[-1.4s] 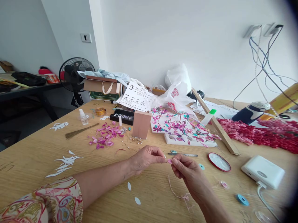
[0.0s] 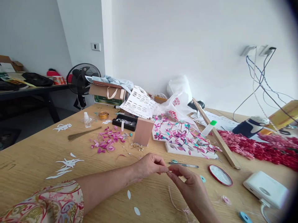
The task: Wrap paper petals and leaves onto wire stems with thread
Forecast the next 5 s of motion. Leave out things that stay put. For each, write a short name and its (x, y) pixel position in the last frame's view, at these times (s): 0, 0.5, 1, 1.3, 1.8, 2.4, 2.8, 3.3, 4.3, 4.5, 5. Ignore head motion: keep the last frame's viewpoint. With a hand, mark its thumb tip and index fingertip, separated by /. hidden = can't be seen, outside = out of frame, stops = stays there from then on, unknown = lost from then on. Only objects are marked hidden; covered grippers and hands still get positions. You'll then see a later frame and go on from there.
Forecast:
pink thread-wrapped petal on wire: (169, 171) (171, 170) (188, 152) (182, 150) (179, 145) hidden hidden hidden hidden hidden hidden
left hand: (171, 170)/(166, 172) (172, 172)/(169, 173) (166, 157)/(170, 158) (166, 154)/(172, 152) (168, 148)/(172, 147) (164, 148)/(171, 147) (163, 148)/(171, 147) (163, 148)/(170, 148) (163, 148)/(171, 148) (162, 148)/(170, 148) (162, 148)/(168, 147)
right hand: (169, 172)/(168, 173) (172, 172)/(173, 177) (183, 159)/(181, 162) (182, 153)/(179, 155) (179, 149)/(176, 151) (174, 146)/(173, 148) (175, 145)/(173, 147) (174, 145)/(172, 147) (175, 146)/(172, 148) (174, 145)/(172, 148) (172, 145)/(170, 148)

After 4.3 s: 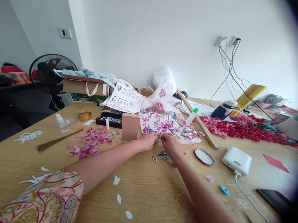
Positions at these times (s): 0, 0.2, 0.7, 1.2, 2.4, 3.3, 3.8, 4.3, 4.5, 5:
left hand: (152, 142)/(160, 140) (152, 142)/(159, 140) (151, 142)/(157, 140) (155, 145)/(158, 147) (156, 157)/(151, 164) (153, 157)/(150, 165) (153, 160)/(150, 166) (152, 161)/(148, 169) (151, 159)/(153, 163) (151, 163)/(154, 164)
right hand: (163, 138)/(161, 139) (162, 137)/(161, 139) (161, 137)/(159, 140) (166, 147)/(164, 150) (158, 160)/(156, 164) (156, 164)/(153, 165) (156, 165)/(153, 167) (154, 165)/(153, 169) (157, 164)/(155, 167) (157, 164)/(155, 167)

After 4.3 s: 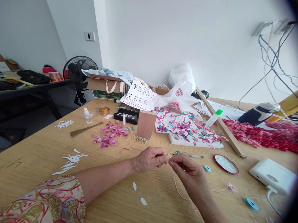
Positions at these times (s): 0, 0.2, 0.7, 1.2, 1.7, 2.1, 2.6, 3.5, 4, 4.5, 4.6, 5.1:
left hand: (169, 157)/(165, 164) (168, 155)/(169, 160) (168, 160)/(170, 161) (168, 162)/(170, 165) (169, 159)/(168, 161) (171, 159)/(166, 163) (169, 156)/(168, 164) (167, 160)/(165, 167) (168, 157)/(166, 165) (172, 158)/(165, 165) (171, 157)/(165, 164) (168, 158)/(168, 165)

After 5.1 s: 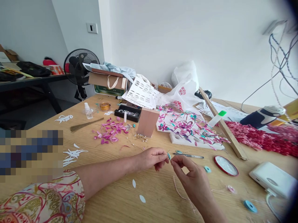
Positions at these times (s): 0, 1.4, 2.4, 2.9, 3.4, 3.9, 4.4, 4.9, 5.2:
teal and white leaf on wire: (169, 156) (169, 157) (168, 156) (168, 156) (169, 158) (176, 138) hidden hidden hidden
left hand: (170, 157)/(169, 164) (171, 155)/(167, 163) (171, 155)/(167, 163) (171, 157)/(163, 162) (169, 155)/(167, 163) (170, 147)/(174, 146) stops
right hand: (173, 161)/(171, 165) (171, 162)/(169, 163) (172, 162)/(168, 161) (170, 163)/(168, 168) (174, 159)/(173, 163) (182, 141)/(181, 144) (177, 137)/(178, 139) stops

